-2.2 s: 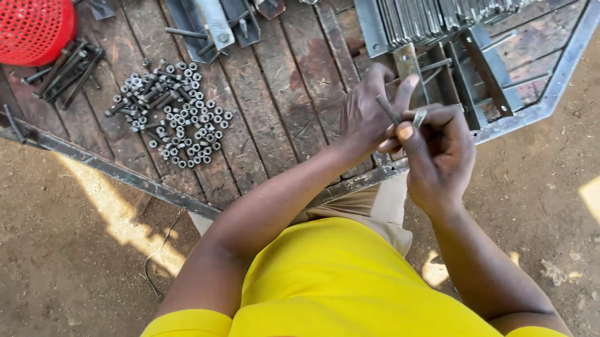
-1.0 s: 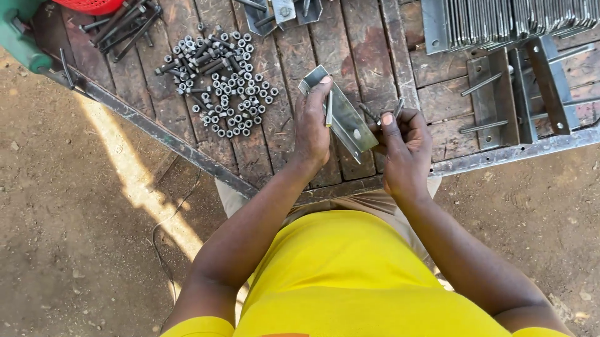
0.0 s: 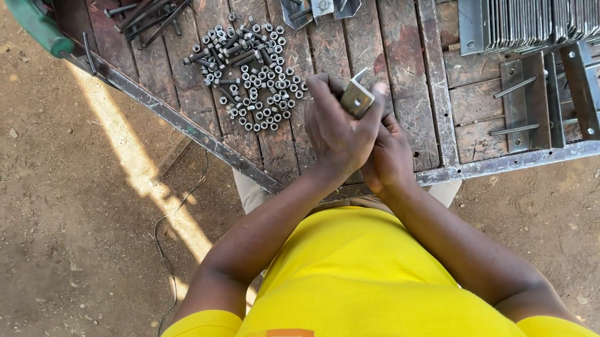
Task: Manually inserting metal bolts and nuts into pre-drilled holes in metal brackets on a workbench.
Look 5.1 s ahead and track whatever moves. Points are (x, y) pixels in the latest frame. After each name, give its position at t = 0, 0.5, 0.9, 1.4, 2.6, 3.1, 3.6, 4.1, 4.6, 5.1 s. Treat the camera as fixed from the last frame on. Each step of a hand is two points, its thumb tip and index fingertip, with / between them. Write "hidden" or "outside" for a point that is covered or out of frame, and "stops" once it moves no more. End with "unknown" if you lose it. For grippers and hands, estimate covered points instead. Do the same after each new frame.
steel angle bracket with bolts: (356, 98) (346, 107) (353, 116) (354, 118) (329, 86) outside outside (349, 3) stops
steel angle bracket with bolts: (525, 103) (525, 103) (525, 103) (525, 103) (525, 103) (525, 103) (525, 103) (525, 103) (525, 103) (496, 94)
bunch of dark hex bolts: (397, 104) (400, 102) (396, 82) (381, 80) hidden hidden hidden hidden hidden hidden
left hand: (382, 92)/(346, 92) (345, 70)/(347, 71) (347, 80)/(348, 83) (344, 86)/(339, 81) (313, 59)/(313, 58) (274, 56)/(282, 34) (292, 90)/(310, 86) (321, 96)/(335, 99) (386, 108)/(389, 111) (383, 115)/(385, 117)
right hand: (375, 108)/(371, 110) (401, 103)/(397, 103) (409, 84)/(402, 85) (382, 89)/(388, 95) (330, 134)/(351, 92) (331, 22)/outside outside (356, 68)/(376, 41) (557, 86)/(568, 83) (514, 104)/(529, 103)

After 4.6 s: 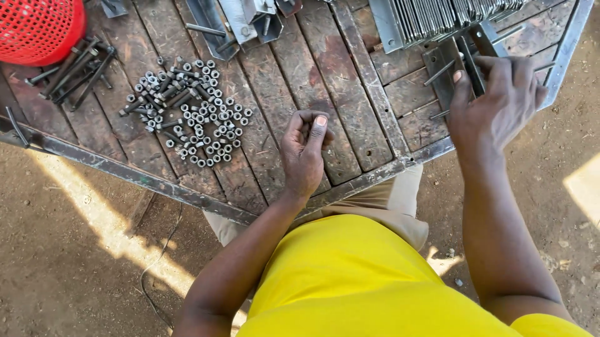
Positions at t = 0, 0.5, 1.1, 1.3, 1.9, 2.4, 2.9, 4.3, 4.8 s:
steel angle bracket with bolts: (446, 75) (420, 83) (266, 138) (275, 133) (232, 139) (241, 136) stops
bunch of dark hex bolts: hidden hidden hidden hidden (205, 147) (211, 152) (212, 173) (241, 155) (245, 148)
left hand: (321, 119)/(326, 120) (320, 126)/(323, 127) (241, 137)/(242, 141) (179, 138)/(168, 122) (193, 145)/(200, 141) (122, 156)/(182, 104) (123, 157)/(195, 107) (193, 137)/(201, 144) (191, 141)/(184, 148)
right hand: (468, 65)/(476, 61) (438, 88)/(449, 86) (285, 132)/(286, 129) (289, 125)/(293, 118) (235, 147)/(232, 123) (219, 166)/(226, 160) (228, 163)/(225, 159) (243, 159)/(248, 154) (249, 152)/(254, 148)

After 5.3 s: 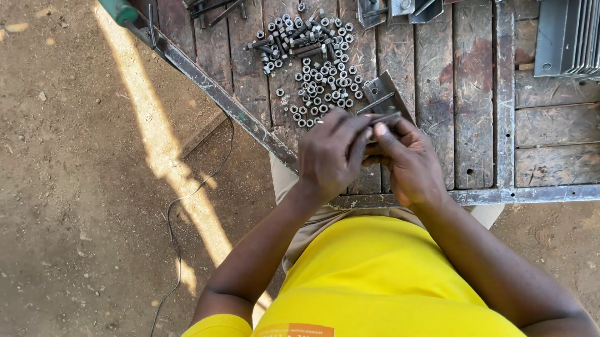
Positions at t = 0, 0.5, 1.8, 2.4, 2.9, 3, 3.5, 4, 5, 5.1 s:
steel angle bracket with bolts: (386, 103) (394, 99) (408, 133) (400, 119) (391, 112) (391, 114) (386, 79) outside (376, 2) (376, 2)
bunch of dark hex bolts: (382, 122) (492, 105) (457, 108) (435, 147) (427, 169) (428, 158) hidden hidden hidden hidden
left hand: (363, 126)/(362, 123) (422, 107)/(403, 120) (396, 107)/(410, 120) (375, 93)/(404, 93) (364, 91)/(392, 92) (358, 87)/(396, 89) (376, 54)/(380, 64) (327, 21)/(334, 4) (417, 105)/(432, 111) (424, 108)/(437, 114)
right hand: (377, 127)/(370, 126) (488, 110)/(486, 117) (438, 118)/(458, 117) (443, 143)/(447, 135) (402, 171)/(417, 159) (415, 159)/(422, 150) (385, 127)/(408, 88) outside (575, 82)/(578, 82) outside

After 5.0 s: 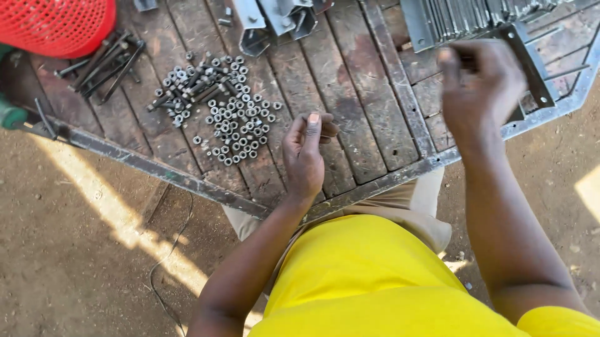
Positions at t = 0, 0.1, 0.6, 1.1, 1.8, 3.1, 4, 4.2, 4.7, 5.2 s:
steel angle bracket with bolts: (495, 61) (496, 59) (418, 100) (303, 126) (305, 135) hidden (293, 136) (293, 136) (318, 129) (316, 115)
bunch of dark hex bolts: hidden hidden hidden hidden hidden (315, 125) (329, 123) (330, 119) (380, 104) (373, 111)
left hand: (313, 118)/(331, 118) (321, 119)/(336, 119) (318, 128)/(333, 128) (194, 99)/(191, 83) (201, 88)/(194, 83) (313, 131)/(310, 118) (311, 151)/(315, 134) (313, 154)/(319, 141) (331, 144)/(336, 123) (297, 118)/(307, 115)
right hand: (437, 55)/(440, 54) (490, 58)/(500, 54) (428, 100)/(434, 89) (315, 133)/(309, 123) (311, 145)/(312, 130) (334, 118)/(329, 120) (327, 121)/(323, 119) (334, 115)/(322, 111) (379, 105)/(373, 107) (370, 115)/(376, 120)

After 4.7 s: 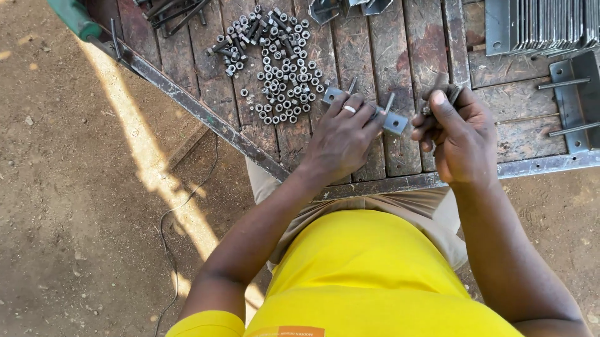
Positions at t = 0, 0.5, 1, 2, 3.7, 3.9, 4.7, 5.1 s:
steel angle bracket with bolts: (366, 110) (370, 94) (374, 114) (350, 101) hidden outside outside outside
bunch of dark hex bolts: (441, 95) (431, 101) (420, 97) hidden hidden hidden hidden hidden
left hand: (375, 130)/(386, 109) (351, 91)/(360, 91) (360, 104)/(370, 107) (329, 98)/(331, 92) (309, 104)/(323, 101) (308, 110)/(318, 106) (229, 72)/(209, 38) (229, 71)/(225, 54)
right hand: (440, 96)/(432, 98) (426, 105)/(431, 112) (390, 105)/(406, 96) (365, 154)/(376, 147) unknown

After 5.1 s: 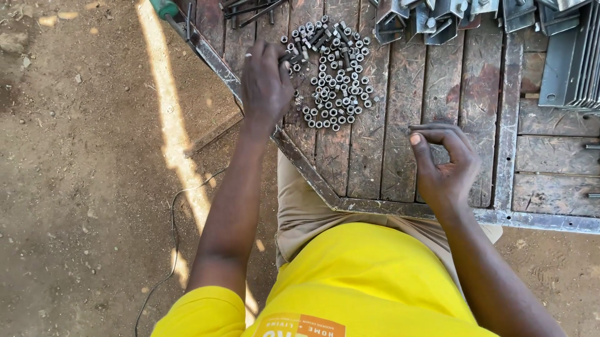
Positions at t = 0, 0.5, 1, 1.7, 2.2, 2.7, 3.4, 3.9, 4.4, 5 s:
bunch of dark hex bolts: (284, 58) (388, 114) (409, 127) (398, 149) (362, 167) (399, 121) (395, 123) (392, 121) (412, 121) (446, 122)
left hand: (284, 70)/(285, 54) (380, 121)/(384, 113) (385, 125)/(391, 123) (400, 150)/(406, 141) (327, 99)/(404, 86) (327, 93)/(404, 90) (334, 87)/(408, 84) (367, 118)/(387, 103) (333, 85)/(334, 79) (397, 41)/(390, 41)
right hand: (415, 132)/(416, 135) (394, 122)/(397, 122) (416, 138)/(410, 137) (400, 166)/(395, 161) (364, 178)/(367, 191) (403, 145)/(391, 149) (393, 139)/(400, 147) (392, 129)/(403, 131) (411, 125)/(418, 129) (442, 131)/(437, 138)

